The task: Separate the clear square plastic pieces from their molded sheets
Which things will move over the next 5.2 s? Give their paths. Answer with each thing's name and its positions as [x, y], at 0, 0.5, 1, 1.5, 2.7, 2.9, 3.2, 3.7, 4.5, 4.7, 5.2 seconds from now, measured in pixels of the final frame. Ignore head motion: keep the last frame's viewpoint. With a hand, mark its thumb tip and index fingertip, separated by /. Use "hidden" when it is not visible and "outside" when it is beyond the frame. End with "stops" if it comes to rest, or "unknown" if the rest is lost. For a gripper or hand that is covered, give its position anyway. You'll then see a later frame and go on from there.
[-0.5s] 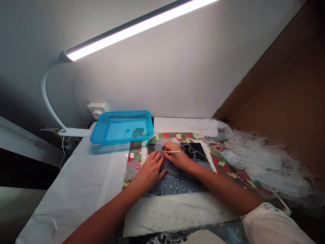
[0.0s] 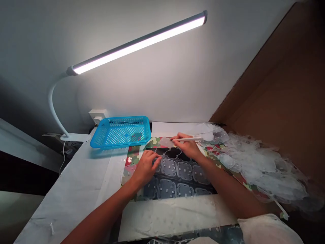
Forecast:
white pen-style craft knife: [187, 139] [181, 144] [181, 144] [182, 147] [183, 139] [190, 134] [212, 148] [228, 161] [217, 177] [215, 182] [227, 181]
clear square plastic piece: [167, 142] [162, 160] [160, 160] [159, 160] [160, 164] [162, 140] [162, 134] hidden hidden hidden hidden
left hand: [162, 157]/[163, 159] [167, 155]/[167, 158] [166, 155]/[164, 155] [167, 155]/[163, 154] [168, 163]/[166, 163] [166, 142]/[165, 139] [167, 133]/[165, 130] [171, 127]/[168, 124] [193, 188]/[199, 174] [193, 188]/[199, 174] [201, 158]/[198, 165]
right hand: [175, 140]/[177, 143] [168, 150]/[173, 151] [168, 152]/[170, 153] [168, 152]/[168, 154] [173, 139]/[174, 141] [176, 135]/[180, 138] [195, 147]/[197, 150] [211, 155]/[211, 159] [202, 173]/[202, 176] [207, 165]/[202, 166] [209, 171]/[210, 174]

